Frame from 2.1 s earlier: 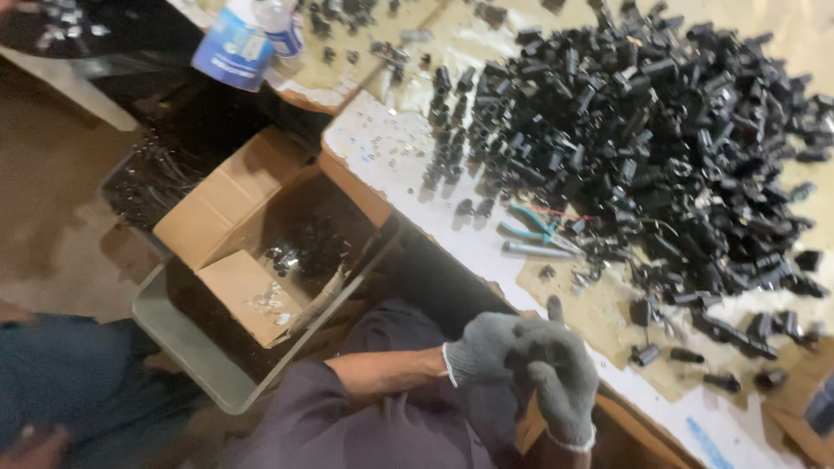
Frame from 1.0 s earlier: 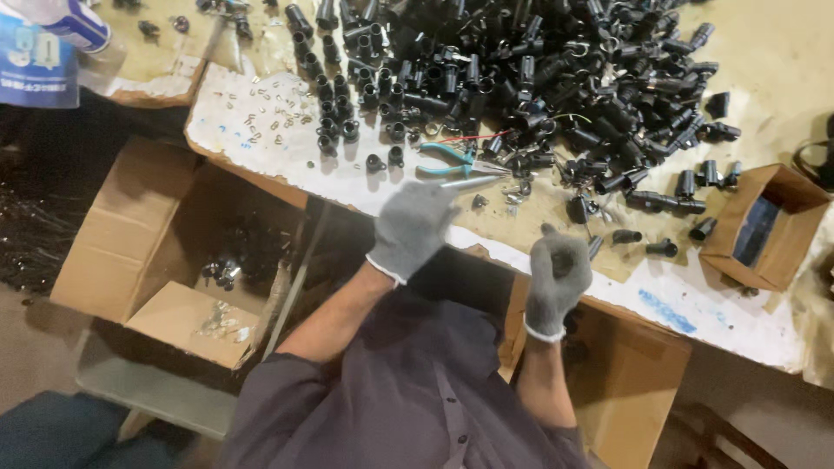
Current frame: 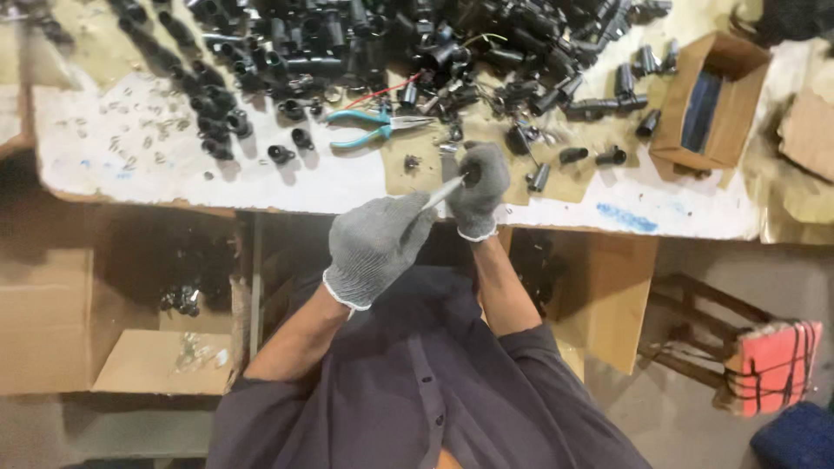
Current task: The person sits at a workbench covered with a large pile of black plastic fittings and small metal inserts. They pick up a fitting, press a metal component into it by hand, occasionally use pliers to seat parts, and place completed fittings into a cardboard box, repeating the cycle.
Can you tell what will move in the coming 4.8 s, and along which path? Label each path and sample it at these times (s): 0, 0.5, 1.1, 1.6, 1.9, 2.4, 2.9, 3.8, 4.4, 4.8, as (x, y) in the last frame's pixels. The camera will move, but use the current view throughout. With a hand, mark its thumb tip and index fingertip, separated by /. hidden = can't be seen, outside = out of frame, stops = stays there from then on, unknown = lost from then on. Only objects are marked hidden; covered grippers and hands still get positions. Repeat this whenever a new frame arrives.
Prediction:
black plastic fitting: (470, 173) (472, 176) (467, 175) (467, 176) (467, 176) hidden hidden (453, 166) (470, 172) (472, 182)
left hand: (436, 212)/(425, 198) (445, 215)/(439, 206) (428, 225)/(451, 196) (429, 229)/(444, 207) (432, 228)/(448, 204) (450, 203)/(445, 201) (437, 179)/(433, 177) (455, 212)/(445, 211) (449, 196)/(452, 190) (452, 203)/(455, 198)
right hand: (454, 153)/(467, 164) (454, 153)/(467, 157) (456, 157)/(461, 154) (449, 158)/(461, 159) (450, 157)/(461, 159) (444, 163)/(452, 163) (446, 155)/(452, 160) (437, 154)/(445, 152) (454, 149)/(470, 144) (460, 161)/(471, 155)

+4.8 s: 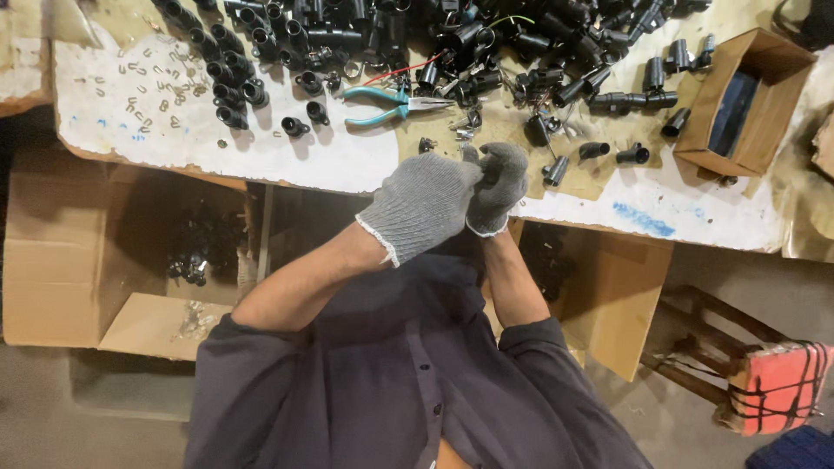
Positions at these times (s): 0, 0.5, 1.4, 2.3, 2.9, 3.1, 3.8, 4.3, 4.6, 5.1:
silver metal punch tool: (468, 176) (471, 173) (468, 174) hidden hidden hidden hidden hidden (425, 145) (419, 125)
black plastic fitting: (489, 171) (487, 174) (485, 177) hidden hidden (482, 165) (496, 167) (490, 163) (543, 180) (510, 171)
left hand: (468, 189)/(470, 184) (471, 179)/(455, 191) (463, 198)/(465, 183) (468, 209)/(464, 203) (477, 193)/(470, 188) (482, 205)/(475, 193) (460, 223)/(466, 190) (475, 200)/(479, 178) (424, 168)/(422, 142) (420, 146)/(416, 119)
right hand: (478, 149)/(491, 143) (468, 157)/(490, 148) (462, 152)/(486, 147) (453, 168)/(473, 168) (447, 165)/(464, 161) (460, 153)/(468, 150) (485, 147)/(503, 136) (471, 138)/(490, 137) (537, 139)/(554, 139) (496, 157)/(507, 140)

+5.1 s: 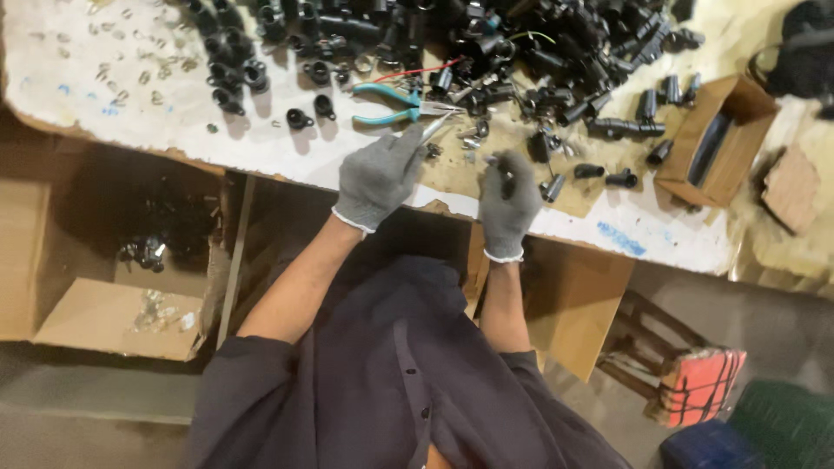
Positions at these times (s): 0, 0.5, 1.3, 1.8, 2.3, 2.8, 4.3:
black plastic fitting: (507, 182) (515, 181) hidden hidden (499, 138) stops
small metal insert: (493, 160) (523, 149) hidden hidden (415, 192) (462, 196) (467, 201)
left hand: (420, 148)/(420, 120) (419, 148)/(420, 116) (499, 160)/(501, 119) (471, 144)/(468, 109) (420, 199)/(412, 165) (463, 206)/(466, 172) (480, 216)/(474, 177)
right hand: (492, 166)/(505, 151) (537, 152)/(533, 141) (501, 157)/(514, 138) (513, 150)/(521, 135) (520, 183)/(522, 164) (470, 203)/(446, 189) (483, 199)/(453, 196)

